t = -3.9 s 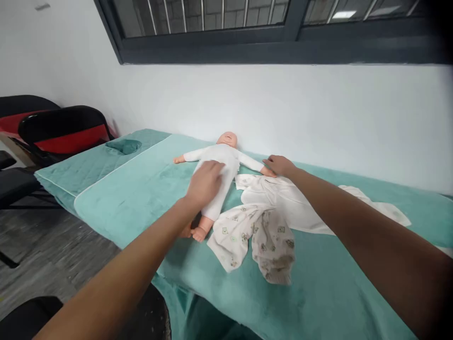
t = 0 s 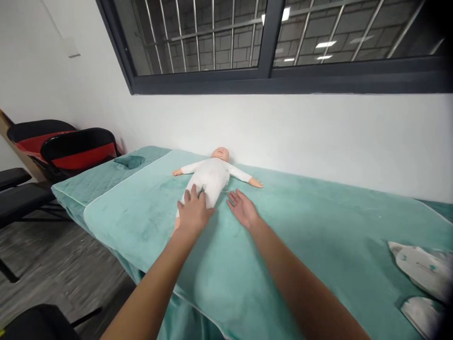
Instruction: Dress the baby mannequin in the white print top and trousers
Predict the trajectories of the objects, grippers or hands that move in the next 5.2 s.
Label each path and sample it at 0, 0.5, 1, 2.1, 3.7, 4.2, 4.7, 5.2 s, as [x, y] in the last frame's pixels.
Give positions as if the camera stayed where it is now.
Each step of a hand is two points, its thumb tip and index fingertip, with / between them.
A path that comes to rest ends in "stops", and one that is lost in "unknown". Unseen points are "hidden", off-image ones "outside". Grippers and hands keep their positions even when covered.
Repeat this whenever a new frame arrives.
white top with teal print: [425, 266] [425, 266] [425, 266] outside [389, 303] [432, 339] outside [372, 317]
white trousers with teal print: [425, 314] [425, 314] [425, 314] outside outside outside outside outside
left hand: [211, 210]/[205, 198] [196, 209]/[190, 199] [233, 240]/[238, 227] outside outside outside outside [320, 277]/[323, 270]
right hand: [236, 190]/[236, 189] [219, 175]/[216, 172] [232, 199]/[235, 195] outside outside outside outside outside

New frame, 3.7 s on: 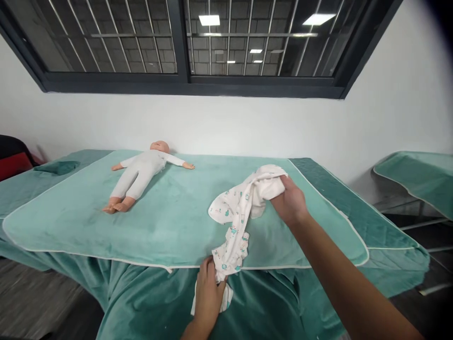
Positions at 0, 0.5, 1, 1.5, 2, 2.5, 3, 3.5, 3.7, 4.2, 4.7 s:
white top with teal print: [237, 203] [231, 201] [231, 207] [231, 212] [213, 217] [209, 223] [226, 236] [238, 216] [235, 222] [237, 228] [238, 218]
white trousers with teal print: [223, 266] [246, 253] [305, 205] [290, 214] [295, 209] [297, 211] [313, 223] stops
left hand: [218, 275]/[218, 259] [230, 248]/[229, 233] [230, 228]/[229, 216] [213, 204]/[215, 201] [208, 184]/[208, 185] [210, 189]/[213, 189] [231, 199]/[239, 191] [208, 192]/[216, 182] [210, 189]/[217, 182] [225, 196]/[225, 190] [198, 198]/[210, 191]
right hand: [275, 176]/[266, 171] [250, 220]/[235, 211] [306, 199]/[306, 187] [300, 224]/[294, 203] [292, 207]/[297, 200] [295, 213]/[301, 204] [244, 209]/[240, 191] [256, 193]/[249, 190] [251, 190]/[246, 187] [244, 194]/[237, 189] [263, 196]/[250, 192]

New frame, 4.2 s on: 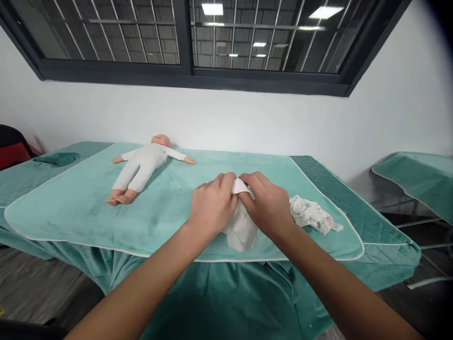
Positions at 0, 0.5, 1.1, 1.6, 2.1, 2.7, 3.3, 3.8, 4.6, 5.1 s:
white top with teal print: [241, 220] [241, 210] [230, 199] [226, 200] [221, 210] [223, 192] [223, 192] [221, 188] [218, 188] [221, 191]
left hand: [228, 188]/[229, 183] [202, 190]/[214, 184] [180, 181]/[187, 173] [184, 172]/[186, 166] [211, 185]/[210, 182] [213, 174]/[206, 168] [220, 182]/[213, 175] [218, 194]/[214, 185] [180, 185]/[177, 180] [174, 181]/[172, 180]
right hand: [248, 187]/[241, 182] [266, 190]/[253, 186] [284, 185]/[272, 181] [265, 177]/[260, 172] [230, 188]/[233, 181] [230, 176]/[236, 170] [225, 183]/[230, 177] [224, 196]/[230, 187] [267, 184]/[270, 183] [273, 174]/[277, 176]

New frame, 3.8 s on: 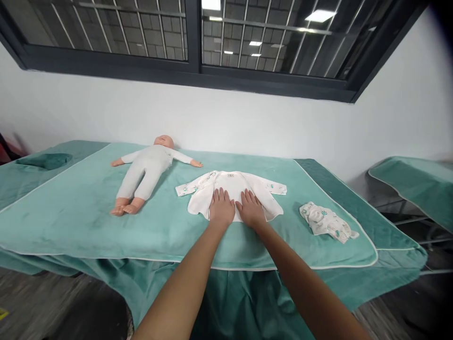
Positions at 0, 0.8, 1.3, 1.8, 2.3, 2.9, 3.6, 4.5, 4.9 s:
white top with teal print: [234, 194] [233, 196] [234, 199] [235, 201] [235, 201] [235, 202] [240, 202] stops
left hand: [232, 200]/[226, 190] [193, 192]/[188, 186] [185, 186]/[181, 186] [180, 180]/[176, 177] [194, 183]/[196, 178] [188, 184]/[186, 182] [199, 194]/[198, 190] [189, 198]/[187, 193] [208, 201]/[211, 198]
right hand: [238, 202]/[243, 192] [283, 190]/[284, 189] [285, 179]/[288, 181] [285, 181]/[287, 180] [272, 182]/[272, 177] [273, 183]/[275, 180] [213, 177]/[216, 176] [210, 178]/[208, 171] [201, 185]/[201, 179]

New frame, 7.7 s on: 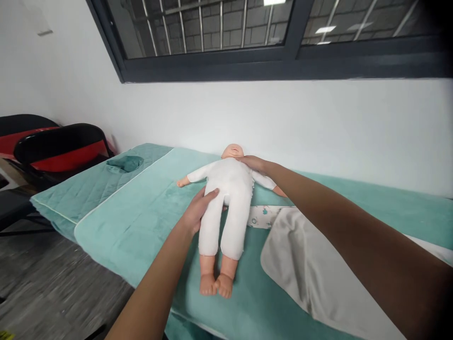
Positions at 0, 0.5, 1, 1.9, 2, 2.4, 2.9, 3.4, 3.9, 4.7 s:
baby mannequin: [231, 187] [378, 256] [396, 277] [418, 281] [416, 282] [398, 272] [402, 276] [399, 274] [420, 275] [392, 263]
white top with teal print: [311, 260] [311, 260] [311, 260] [296, 252] [296, 254] [296, 253] [291, 254] [293, 256] [289, 246] [284, 249]
left hand: [221, 188]/[224, 185] [396, 288]/[352, 245] [375, 274]/[345, 246] [289, 219]/[291, 218] [287, 220]/[290, 219] [290, 217]/[291, 218] [293, 221]/[290, 217] [297, 219]/[296, 218] [294, 215]/[289, 213] [305, 220]/[301, 216]
right hand: [235, 159]/[235, 164] [357, 192]/[347, 183] [346, 218]/[334, 201] [332, 223]/[321, 215] [329, 225]/[320, 217] [321, 223]/[313, 213] [333, 220]/[327, 212] [327, 218]/[324, 215] [449, 226]/[427, 222] [435, 248]/[410, 221]

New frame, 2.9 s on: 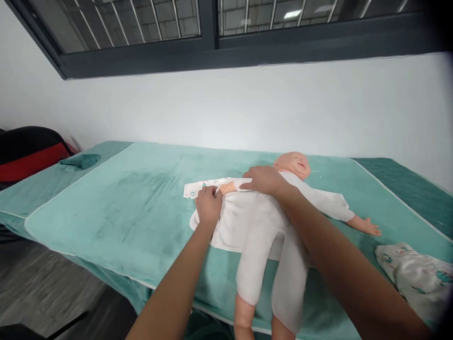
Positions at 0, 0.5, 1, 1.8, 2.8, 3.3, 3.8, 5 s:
baby mannequin: [275, 215] [273, 214] [274, 211] [260, 206] [254, 212] stops
white top with teal print: [232, 222] [232, 222] [230, 216] [223, 220] [238, 215] [233, 208] stops
left hand: [217, 192]/[217, 190] [218, 190]/[220, 190] [215, 187]/[215, 187] [219, 189]/[220, 187] [245, 196]/[250, 194] [192, 196]/[194, 183] [185, 199]/[188, 185] [186, 200]/[191, 190]
right hand: [241, 186]/[243, 182] [237, 186]/[240, 184] [298, 176]/[293, 176] [285, 192]/[288, 178] [275, 194]/[272, 179] [276, 195]/[273, 179] [306, 182]/[300, 182] [303, 192]/[308, 188]

